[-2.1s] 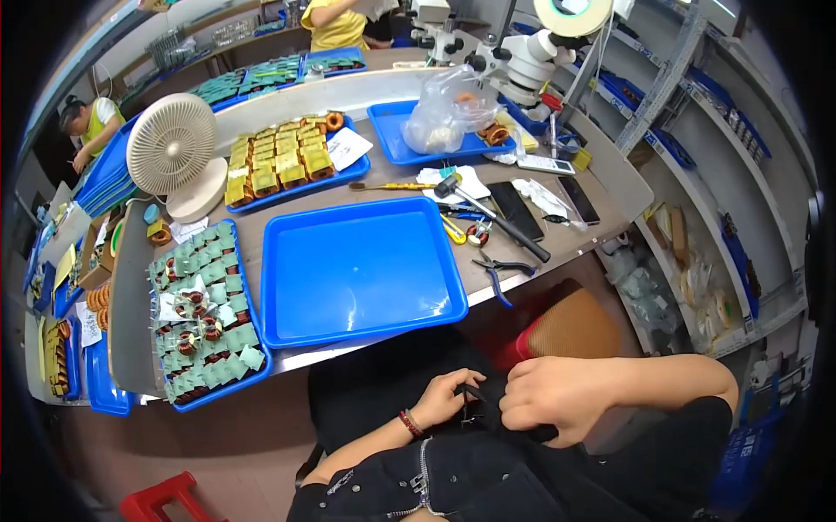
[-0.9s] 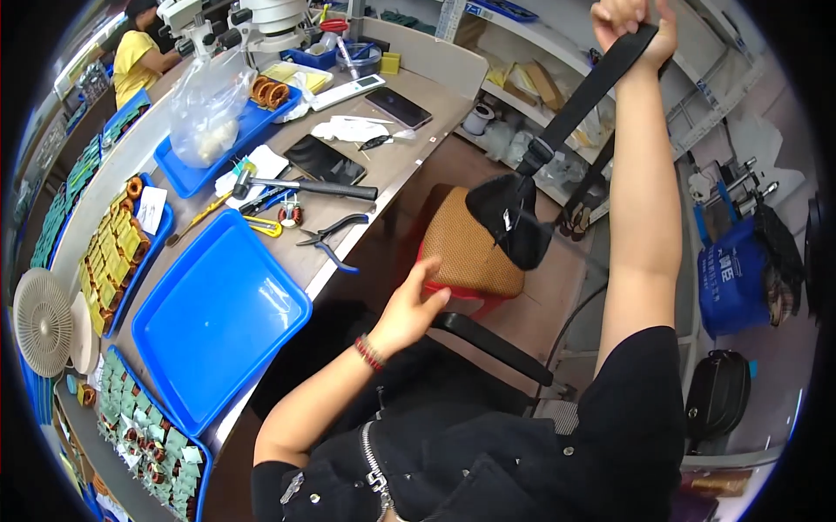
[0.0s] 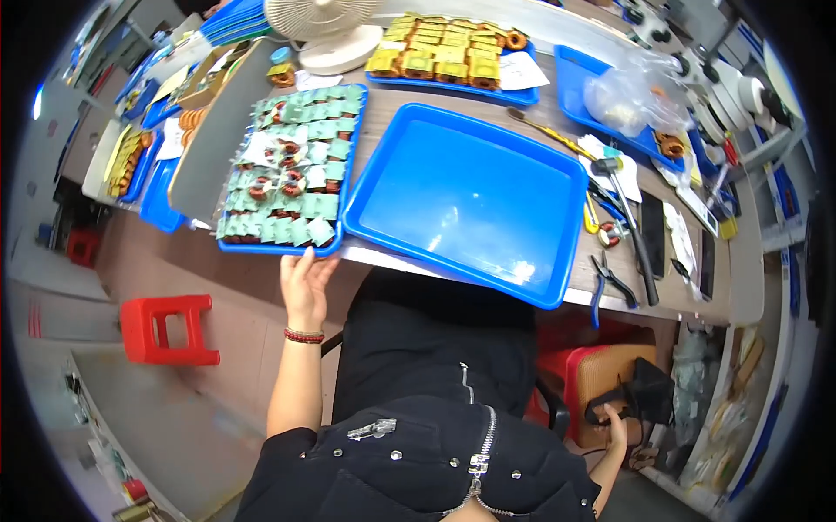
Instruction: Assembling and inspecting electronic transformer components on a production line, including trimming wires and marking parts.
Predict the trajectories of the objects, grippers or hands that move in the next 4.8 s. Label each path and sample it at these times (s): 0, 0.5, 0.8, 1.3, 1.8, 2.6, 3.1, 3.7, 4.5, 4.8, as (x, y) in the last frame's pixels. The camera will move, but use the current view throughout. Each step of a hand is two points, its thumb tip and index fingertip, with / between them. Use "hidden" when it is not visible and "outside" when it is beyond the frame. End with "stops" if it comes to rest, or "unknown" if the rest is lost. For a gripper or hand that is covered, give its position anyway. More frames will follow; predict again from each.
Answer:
copper coil with green base: hidden hidden hidden hidden (255, 221) (342, 253) (417, 277) (465, 272) (433, 291) (434, 284)
left hand: (308, 248)/(307, 246) (263, 249)/(265, 247) (287, 273)/(281, 288) (416, 269)/(408, 257) (292, 222)/(274, 206) (335, 248)/(311, 193) (419, 296)/(397, 225) (450, 288)/(457, 217) (437, 312)/(436, 246) (440, 303)/(434, 238)
right hand: (607, 405)/(606, 409) (616, 432)/(643, 414) (550, 468)/(554, 434) (489, 425)/(497, 389) (719, 350)/(769, 276) (364, 302)/(366, 208) (421, 300)/(423, 249) (457, 292)/(471, 249) (455, 308)/(449, 273) (456, 299)/(451, 266)

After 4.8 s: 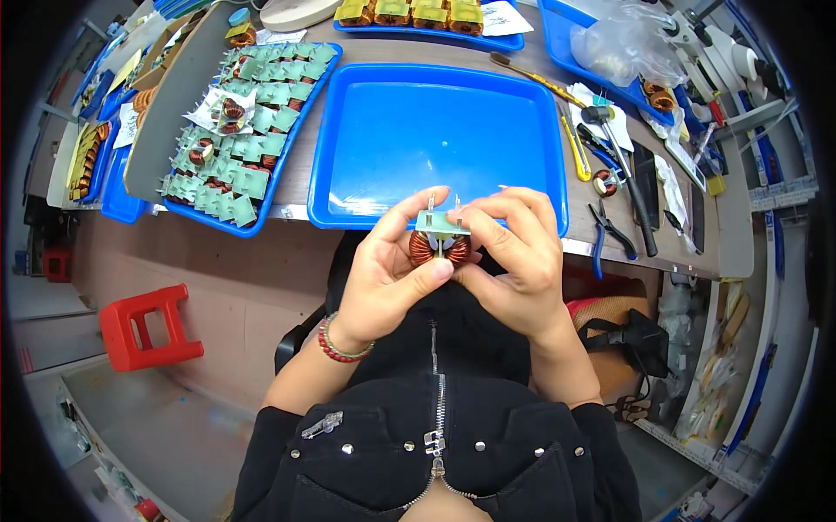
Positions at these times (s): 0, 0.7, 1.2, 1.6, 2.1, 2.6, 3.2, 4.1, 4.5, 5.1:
copper coil with green base: (440, 238) (439, 226) (383, 139) (363, 79) (350, 72) stops
copper coil with green base: (243, 210) (243, 210) (243, 210) (243, 210) (243, 210) (223, 206) (280, 191) (296, 178) (362, 96) (348, 83)
left hand: (449, 260)/(435, 184) (405, 224)/(429, 172) (340, 200)/(319, 161) (267, 223)/(247, 199) (269, 220)/(245, 195) (232, 224)/(236, 188) (288, 215)/(277, 160) (289, 198)/(287, 141) (254, 210)/(227, 194) (229, 214)/(209, 194)
right hand: (461, 255)/(460, 216) (453, 249)/(458, 203) (380, 153)/(390, 127) (359, 88)/(369, 68) (332, 137)/(324, 90) (291, 228)/(266, 161) (310, 215)/(288, 163) (317, 214)/(309, 160) (354, 117)/(363, 87) (337, 138)/(346, 72)

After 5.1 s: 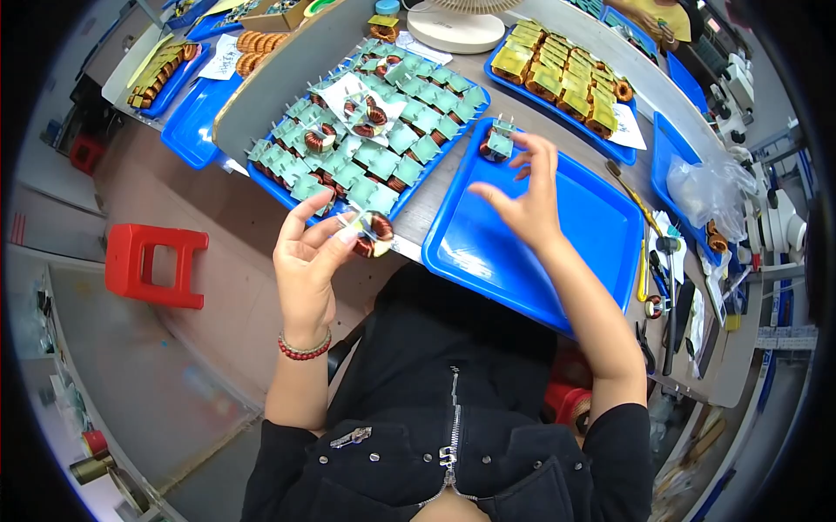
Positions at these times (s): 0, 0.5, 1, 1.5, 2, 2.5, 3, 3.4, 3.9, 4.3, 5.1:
copper coil with green base: (370, 232) (453, 286) (469, 265) (486, 288) (480, 265) (467, 256) (496, 178) (490, 162) stops
copper coil with green base: (320, 200) (320, 200) (320, 200) (320, 200) (320, 200) (320, 200) (320, 200) (322, 201) (468, 286) (506, 319) (577, 344)
left hand: (351, 231)/(327, 194) (437, 290)/(418, 210) (473, 283)/(445, 210) (448, 281)/(464, 214) (469, 278)/(469, 213) (463, 270)/(456, 207) (366, 227)/(333, 205) (332, 211)/(316, 210) (441, 278)/(431, 234) (484, 335)/(472, 262) (537, 316)/(553, 282)
right hand: (472, 196)/(508, 139) (446, 309)/(447, 251) (480, 283)/(475, 251) (481, 304)/(489, 254) (489, 286)/(495, 243) (473, 278)/(482, 234) (483, 193)/(500, 161) (486, 174)/(514, 139) (448, 312)/(458, 246) (485, 324)/(503, 275) (532, 357)/(570, 315)

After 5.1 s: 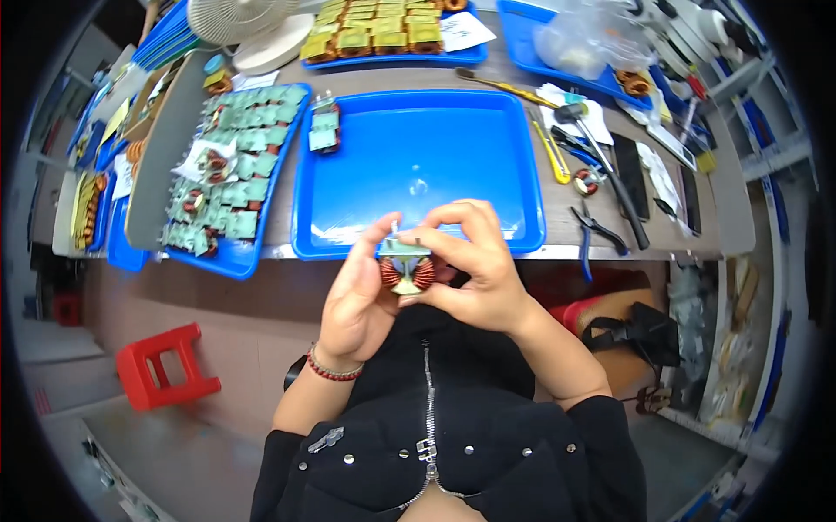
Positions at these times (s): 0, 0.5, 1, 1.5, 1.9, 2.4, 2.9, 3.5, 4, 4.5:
blue-handled needle-nose pliers: (590, 231) (590, 231) (585, 229) (478, 288) (461, 294) (551, 230) (584, 227) (584, 215) stops
copper coil with green base: (406, 265) (378, 270) (403, 266) (393, 272) (387, 272) (376, 255) (369, 244) (328, 168) (318, 159) (318, 159)
left hand: (361, 256)/(394, 215) (339, 289)/(354, 218) (382, 287)/(385, 240) (385, 304)/(373, 262) (391, 310)/(372, 269) (349, 257)/(367, 217) (369, 249)/(368, 205) (334, 182)/(330, 156) (277, 175)/(246, 145) (222, 180)/(206, 155)
right hand: (409, 298)/(407, 237) (475, 273)/(507, 193) (584, 244)/(599, 218) (488, 312)/(493, 270) (479, 311)/(476, 275) (543, 254)/(560, 218) (574, 234)/(593, 215) (574, 223)/(591, 206) unknown

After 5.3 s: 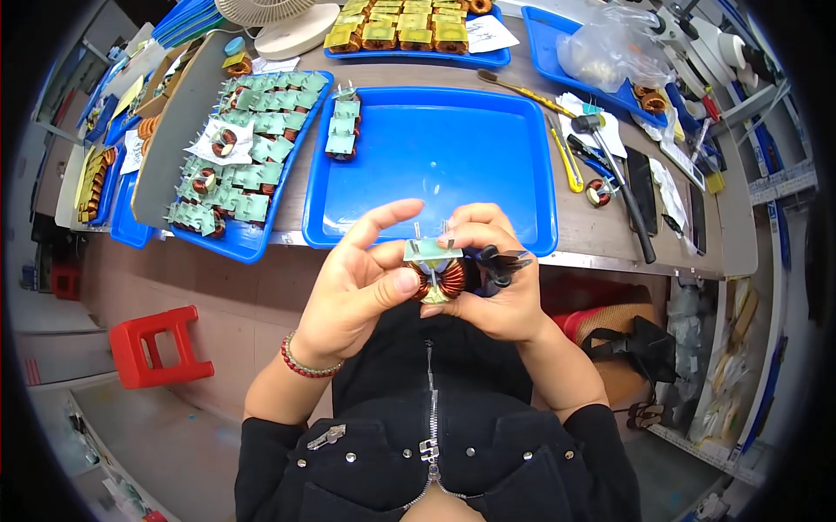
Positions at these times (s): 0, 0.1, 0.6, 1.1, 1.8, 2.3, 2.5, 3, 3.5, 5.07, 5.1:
blue-handled needle-nose pliers: (495, 266) (485, 271) (459, 286) (477, 258) (451, 257) (445, 262) (438, 251) (450, 248) (435, 241) (446, 244) (449, 245)
copper coil with green base: (435, 269) (429, 271) (423, 248) (410, 250) (363, 224) (367, 239) (366, 223) (391, 242) (391, 233) (329, 165) (329, 165)
left hand: (417, 273)/(406, 198) (416, 276)/(399, 198) (431, 274)/(412, 203) (372, 253)/(395, 188) (357, 255)/(347, 196) (371, 278)/(360, 221) (367, 247)/(360, 200) (351, 234)/(381, 188) (401, 253)/(383, 185) (207, 181)/(194, 169) (202, 180)/(188, 168)
right hand: (426, 308)/(441, 244) (424, 306)/(437, 247) (429, 279)/(425, 242) (415, 283)/(429, 226) (453, 273)/(453, 229) (461, 274)/(444, 233) (451, 271)/(439, 228) (410, 287)/(418, 212) (403, 263)/(410, 219) (437, 255)/(434, 221) (435, 256)/(433, 222)

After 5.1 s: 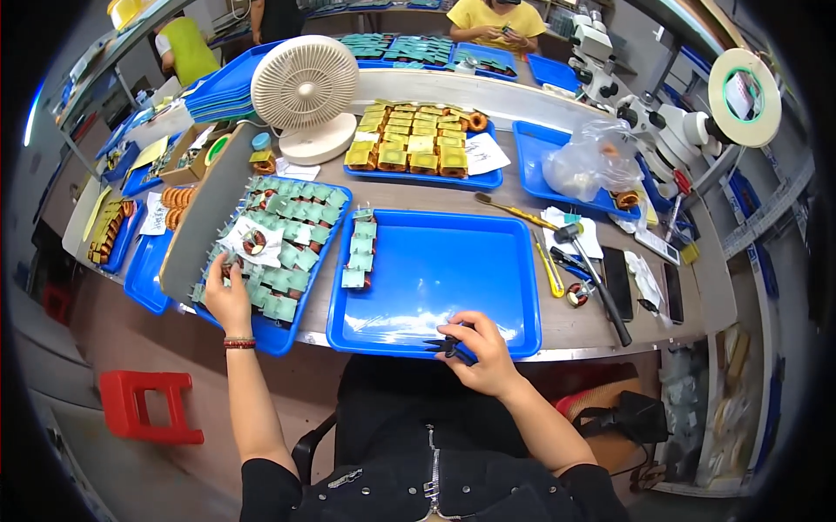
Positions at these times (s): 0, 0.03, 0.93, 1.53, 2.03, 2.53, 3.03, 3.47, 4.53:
blue-handled needle-nose pliers: (452, 347) (454, 347) (458, 360) (471, 371) (432, 372) (440, 353) (433, 347) (448, 350) (457, 371)
copper coil with green base: (229, 265) (230, 264) (423, 353) (431, 363) (397, 359) (352, 296) stops
copper coil with green base: (285, 309) (285, 309) (285, 309) (285, 309) (285, 309) (285, 309) (285, 309) (273, 322) (415, 360)
left hand: (238, 268)/(226, 253) (235, 267)/(222, 252) (422, 362)/(425, 325) (406, 351)/(432, 321) (407, 373)/(409, 326) (359, 307)/(358, 271) (280, 327)/(281, 297) (286, 337)/(264, 317) (421, 383)/(401, 318)
right hand: (444, 355)/(443, 329) (443, 356)/(442, 330) (426, 373)/(432, 339) (426, 398)/(443, 350) (415, 396)/(418, 352) (421, 375)/(421, 337) (415, 371)/(415, 335) (421, 378)/(425, 336) (419, 386)/(431, 347)

